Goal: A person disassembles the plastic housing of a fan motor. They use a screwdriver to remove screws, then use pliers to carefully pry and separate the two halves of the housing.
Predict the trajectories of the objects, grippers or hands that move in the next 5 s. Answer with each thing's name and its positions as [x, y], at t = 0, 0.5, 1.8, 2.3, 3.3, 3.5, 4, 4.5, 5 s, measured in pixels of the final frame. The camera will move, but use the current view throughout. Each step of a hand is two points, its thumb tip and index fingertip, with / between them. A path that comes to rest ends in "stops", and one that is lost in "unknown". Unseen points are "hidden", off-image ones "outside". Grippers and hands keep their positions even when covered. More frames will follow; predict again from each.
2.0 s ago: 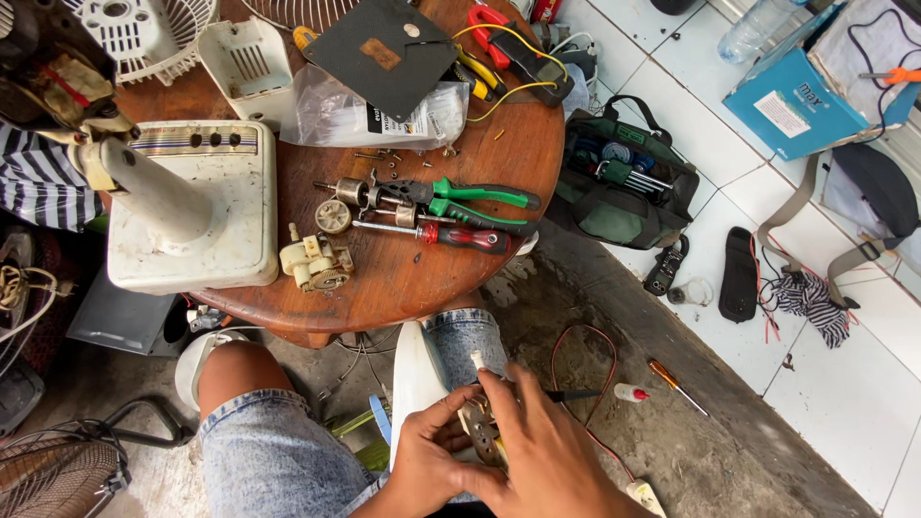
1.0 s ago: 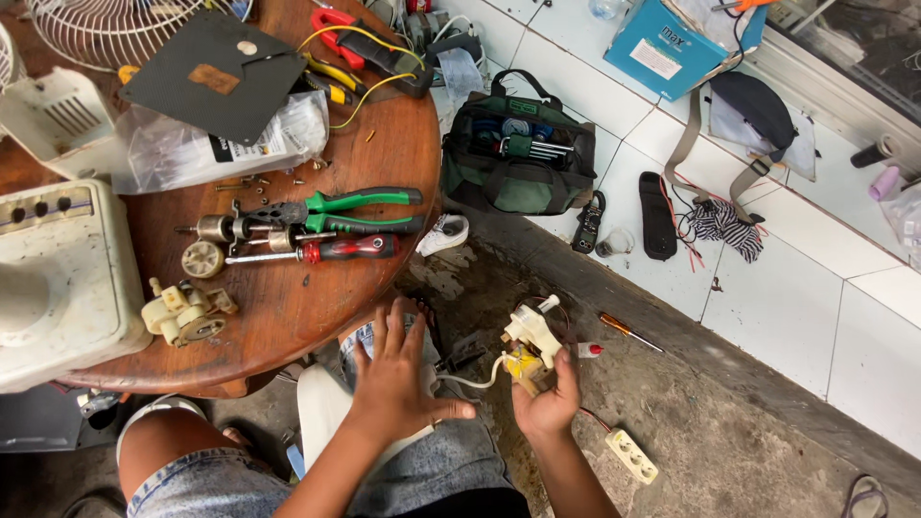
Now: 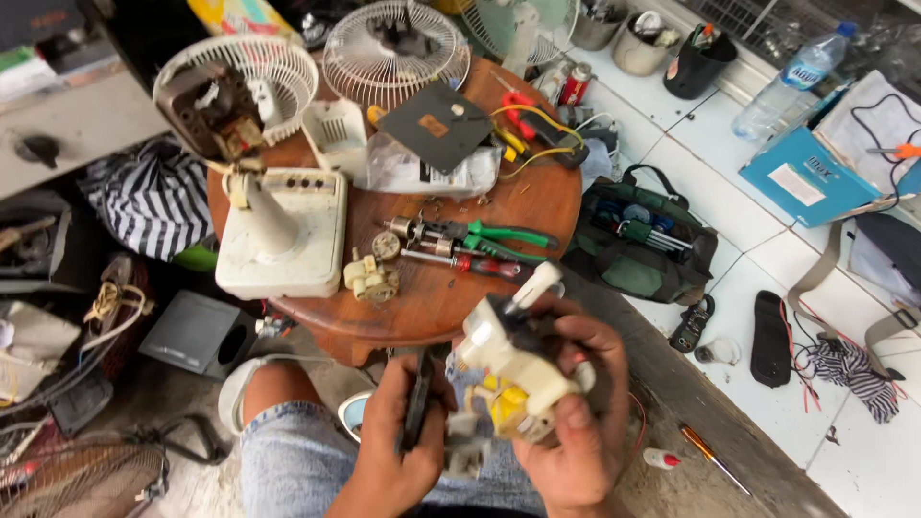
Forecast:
fan motor with yellow coil and gearbox: [515, 374] [543, 361] [631, 348] [587, 407] [551, 458] [550, 456] [526, 493] [503, 383] [464, 393]
black U-shaped motor bracket: [417, 403] [373, 398] [395, 472] [423, 481] [392, 472] [342, 447] [468, 406] [464, 480] [511, 470]
white and blue fan stand with metal link: [377, 420] [378, 465] [377, 456] [483, 490] [464, 484] stops
left hand: [429, 403]/[441, 393] [414, 394]/[416, 390] [450, 465]/[427, 470] [472, 487]/[465, 463] [439, 469]/[446, 422] [410, 485]/[363, 422] [462, 437]/[496, 425] [498, 506]/[506, 446] [459, 472]/[432, 401]
right hand: [567, 407]/[562, 330] [588, 388]/[583, 327] [725, 386]/[648, 279] [542, 498]/[626, 374] [504, 501]/[578, 435] [506, 502]/[577, 433] [569, 465]/[555, 437] [581, 484]/[545, 358] [528, 475]/[472, 449]

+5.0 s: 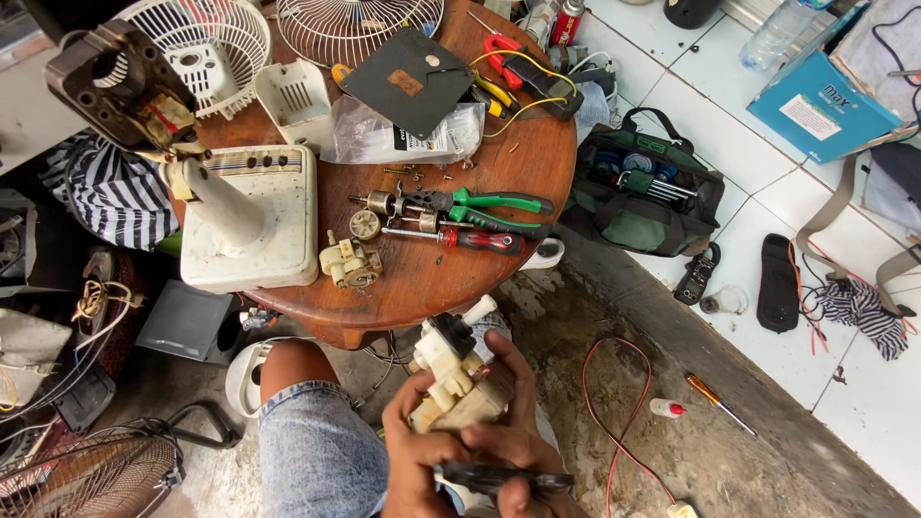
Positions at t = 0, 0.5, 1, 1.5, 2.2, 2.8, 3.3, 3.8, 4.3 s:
fan motor with yellow coil and gearbox: [456, 381] [448, 412] [404, 371] [413, 369] [391, 407] [380, 404] [379, 419] [360, 434] [370, 394]
black U-shaped motor bracket: [504, 478] [517, 468] [535, 347] [466, 385] [444, 423] [425, 426] [418, 431] [405, 441] [398, 419]
white and blue fan stand with metal link: [451, 501] [451, 501] [451, 501] [451, 501] [451, 501] hidden hidden hidden [471, 454]
left hand: [460, 455]/[427, 384] [444, 430]/[460, 374] [343, 377]/[412, 328] [372, 396]/[404, 364] [350, 465]/[383, 307] [347, 466]/[402, 346] [354, 499]/[376, 356] [341, 473]/[383, 371] [322, 442]/[391, 346]
right hand: [522, 486]/[462, 453] [511, 462]/[502, 334] [537, 350]/[529, 330] [488, 395]/[480, 366] [477, 416]/[477, 374] [453, 432]/[458, 385] [453, 430]/[454, 384] [447, 443]/[435, 388] [485, 416]/[490, 431]

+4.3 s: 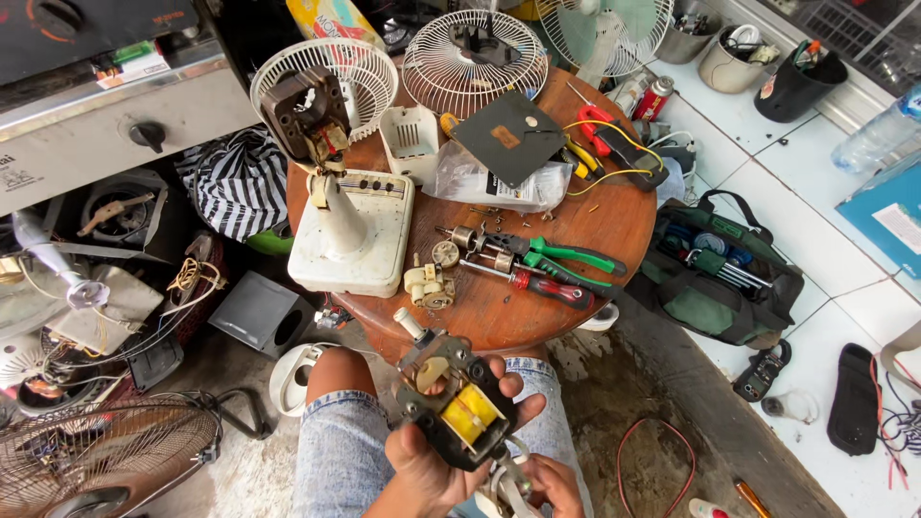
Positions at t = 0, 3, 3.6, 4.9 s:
fan motor with yellow coil and gearbox: [453, 400] [424, 410] [430, 394] [407, 417]
black U-shaped motor bracket: [475, 429] [449, 446] [531, 414] [430, 442]
white and blue fan stand with metal link: [507, 494] [492, 467] stops
left hand: [409, 432]/[476, 362] [379, 451]/[445, 357] [368, 429]/[467, 350] [355, 453]/[420, 365]
right hand: [522, 460]/[525, 477] [499, 484]/[509, 453] [527, 482]/[547, 392] [512, 458]/[536, 365]

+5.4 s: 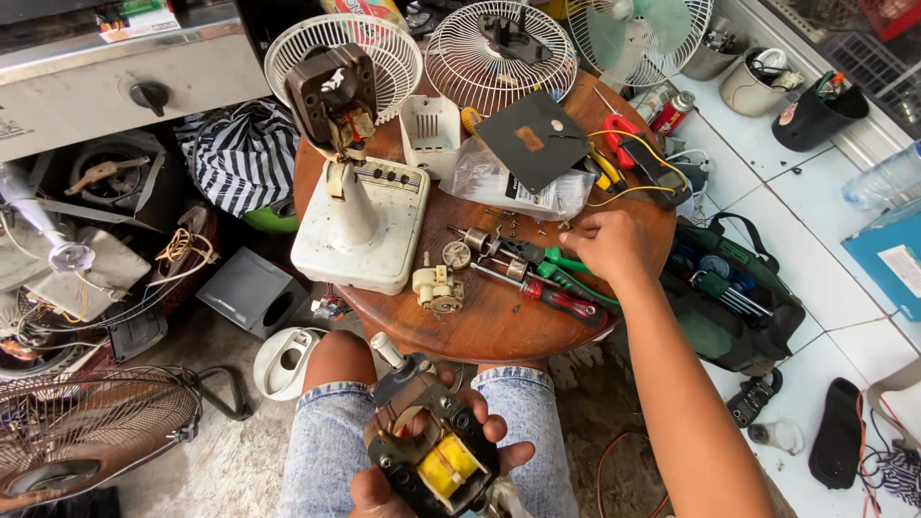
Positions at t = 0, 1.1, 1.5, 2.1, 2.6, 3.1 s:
fan motor with yellow coil and gearbox: [429, 439] hidden hidden [398, 439] [401, 433] [411, 436]
black U-shaped motor bracket: [458, 472] [470, 463] [461, 498] [423, 471] [425, 464] [434, 466]
right hand: [560, 237]/[576, 232] [486, 504]/[490, 390] outside/[484, 423] [513, 459]/[512, 361] [527, 236]/[530, 236] [550, 225]/[549, 224]

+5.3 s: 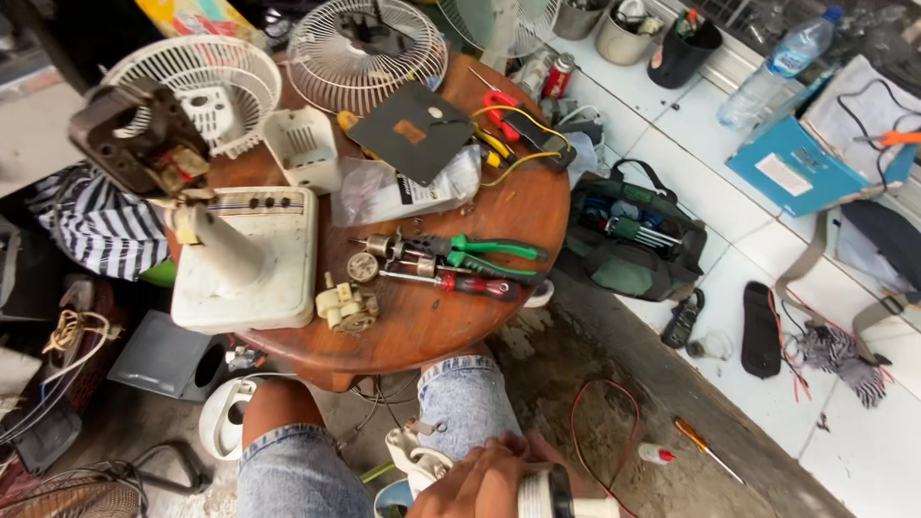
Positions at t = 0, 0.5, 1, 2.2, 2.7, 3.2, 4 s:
fan motor with yellow coil and gearbox: [544, 494] [445, 487] [383, 483] hidden hidden [334, 464] [327, 503]
black U-shaped motor bracket: hidden hidden hidden [526, 399] [499, 219] [460, 267] [374, 512]

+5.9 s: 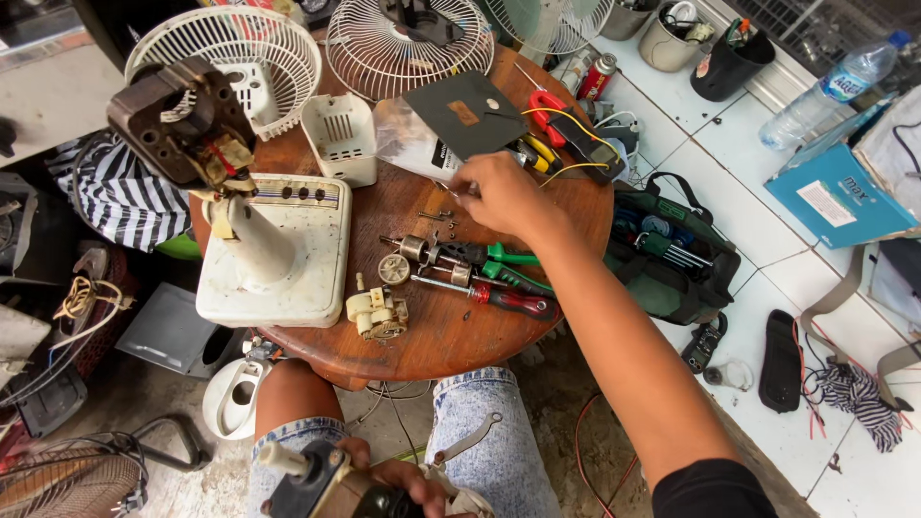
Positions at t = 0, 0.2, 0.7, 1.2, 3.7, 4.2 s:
fan motor with yellow coil and gearbox: [338, 489] [340, 482] [340, 463] [347, 466] hidden hidden
black U-shaped motor bracket: [389, 502] [387, 492] [383, 476] [390, 481] hidden hidden
clear plastic bag with label: [424, 144] [426, 146] [430, 148] [445, 150] stops
left hand: [328, 483]/[364, 461] [346, 497]/[364, 447] [336, 477]/[361, 430] [348, 482]/[368, 444] unknown
right hand: [462, 199]/[452, 195] [469, 209]/[448, 207] [486, 185]/[472, 182] [450, 209]/[452, 211] [521, 207]/[521, 209] [517, 219]/[524, 217]

